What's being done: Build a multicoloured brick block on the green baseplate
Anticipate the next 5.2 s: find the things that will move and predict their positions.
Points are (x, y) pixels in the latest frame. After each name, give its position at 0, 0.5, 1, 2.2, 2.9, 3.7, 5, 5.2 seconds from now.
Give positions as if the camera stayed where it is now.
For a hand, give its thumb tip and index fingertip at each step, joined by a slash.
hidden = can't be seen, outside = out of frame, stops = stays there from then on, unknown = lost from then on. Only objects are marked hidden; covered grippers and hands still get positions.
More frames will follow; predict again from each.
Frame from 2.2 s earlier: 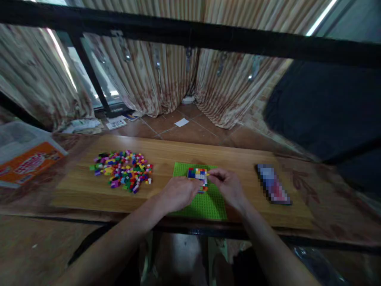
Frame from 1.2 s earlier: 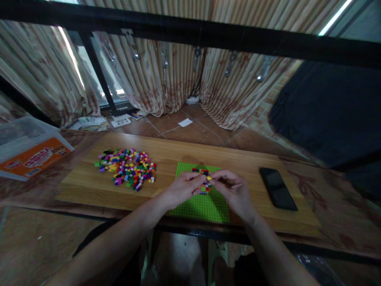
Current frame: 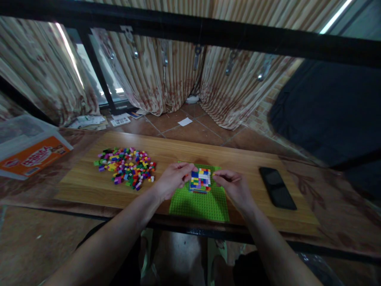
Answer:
left hand: (195, 165)/(197, 172) (194, 166)/(197, 173) (195, 166)/(197, 173) (202, 167)/(202, 179) (205, 171)/(202, 184) (204, 171)/(205, 179) (195, 168)/(197, 173) (195, 167)/(197, 174)
right hand: (213, 176)/(213, 176) (210, 177)/(209, 177) (211, 176)/(210, 177) (199, 184)/(196, 179) (208, 177)/(206, 176) (211, 174)/(208, 173) (207, 173)/(208, 170) (205, 172)/(206, 170)

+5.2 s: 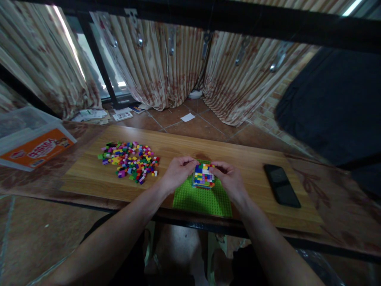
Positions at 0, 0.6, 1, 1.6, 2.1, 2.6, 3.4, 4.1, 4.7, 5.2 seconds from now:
small purple brick: hidden hidden (183, 174) (191, 177) (193, 180) hidden hidden hidden hidden hidden
small orange brick: hidden hidden hidden (202, 170) (207, 169) (212, 169) (207, 167) stops
left hand: (199, 163)/(200, 169) (200, 164)/(200, 170) (190, 153)/(200, 161) (190, 150)/(210, 160) (194, 153)/(213, 162) (196, 161)/(199, 164) (199, 164)/(200, 166) (198, 164)/(201, 166) (206, 169)/(201, 181) (207, 170)/(200, 183)
right hand: (209, 168)/(209, 165) (209, 168)/(209, 165) (223, 160)/(221, 159) (205, 174)/(201, 169) (208, 172)/(205, 172) stops

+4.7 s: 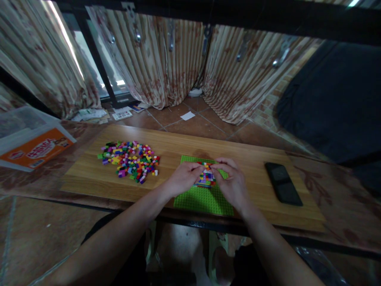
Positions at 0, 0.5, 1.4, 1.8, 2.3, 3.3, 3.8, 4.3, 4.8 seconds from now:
left hand: (207, 168)/(202, 180) (208, 169)/(201, 182) (209, 169)/(204, 181) (199, 155)/(207, 166) (202, 155)/(207, 176) (211, 168)/(207, 175) (205, 168)/(203, 178) (205, 171)/(207, 180) (205, 172)/(206, 180)
right hand: (213, 170)/(210, 169) (211, 169)/(208, 170) (211, 170)/(206, 172) (222, 166)/(218, 163) (201, 176)/(198, 171) (210, 171)/(206, 169) (209, 169)/(206, 169) (213, 166)/(211, 164) (207, 166)/(207, 162)

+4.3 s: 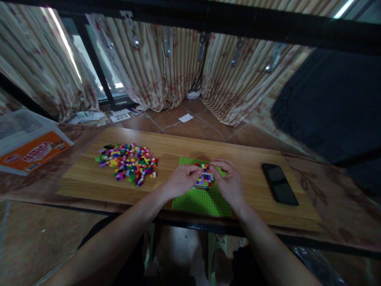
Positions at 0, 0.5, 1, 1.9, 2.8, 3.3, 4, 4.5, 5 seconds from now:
small yellow brick: hidden hidden hidden (189, 168) (214, 167) (206, 171) hidden hidden hidden
left hand: (203, 172)/(205, 181) (203, 173)/(204, 182) (203, 171)/(202, 181) (184, 151)/(199, 159) (194, 159)/(198, 164) (200, 169)/(201, 176) (199, 172)/(202, 179) stops
right hand: (211, 167)/(209, 166) (204, 167)/(205, 164) (203, 167)/(203, 165) (212, 169)/(208, 165) (216, 168)/(213, 167) (205, 173)/(201, 168) (203, 171)/(201, 169) (206, 167)/(204, 166) (204, 169)/(204, 166)

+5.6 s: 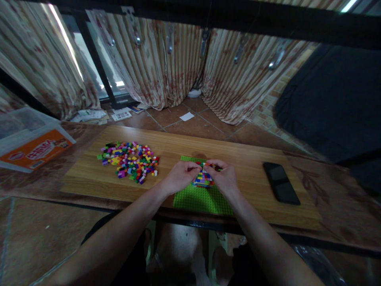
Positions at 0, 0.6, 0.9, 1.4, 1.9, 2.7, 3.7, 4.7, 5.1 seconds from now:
small green brick: hidden (189, 169) (194, 172) (216, 163) hidden hidden (202, 165) hidden hidden
left hand: (201, 171)/(201, 179) (181, 146)/(199, 153) (183, 146)/(205, 155) (190, 155)/(194, 159) (200, 166)/(202, 171) (200, 172)/(204, 178) (200, 171)/(201, 176) (196, 168)/(199, 173) (189, 156)/(192, 160)
right hand: (204, 166)/(204, 164) (210, 166)/(206, 162) (195, 176)/(191, 171) (215, 166)/(213, 162) (209, 168)/(201, 165) (205, 169)/(202, 170) (206, 169)/(202, 168) (202, 166)/(201, 163) (217, 156)/(214, 156)

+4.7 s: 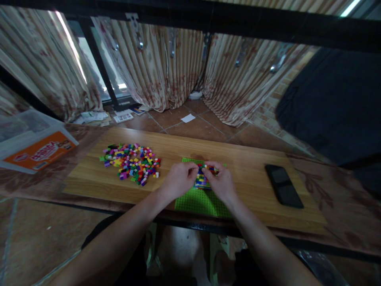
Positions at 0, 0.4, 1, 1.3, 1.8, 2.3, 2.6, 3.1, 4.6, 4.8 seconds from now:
left hand: (198, 171)/(200, 175) (190, 158)/(193, 162) (185, 157)/(190, 161) (162, 151)/(175, 154) (127, 147)/(127, 147) (101, 150)/(98, 149) (92, 154)/(87, 152) (81, 154)/(75, 154) (173, 177)/(172, 178) (173, 169)/(172, 171)
right hand: (204, 168)/(203, 165) (219, 158)/(215, 158) (225, 158)/(219, 159) (223, 160)/(220, 160) (163, 197)/(163, 182) (136, 184)/(142, 173) (142, 178)/(148, 169) (119, 168)/(124, 162) (173, 170)/(172, 175) (177, 172)/(177, 176)

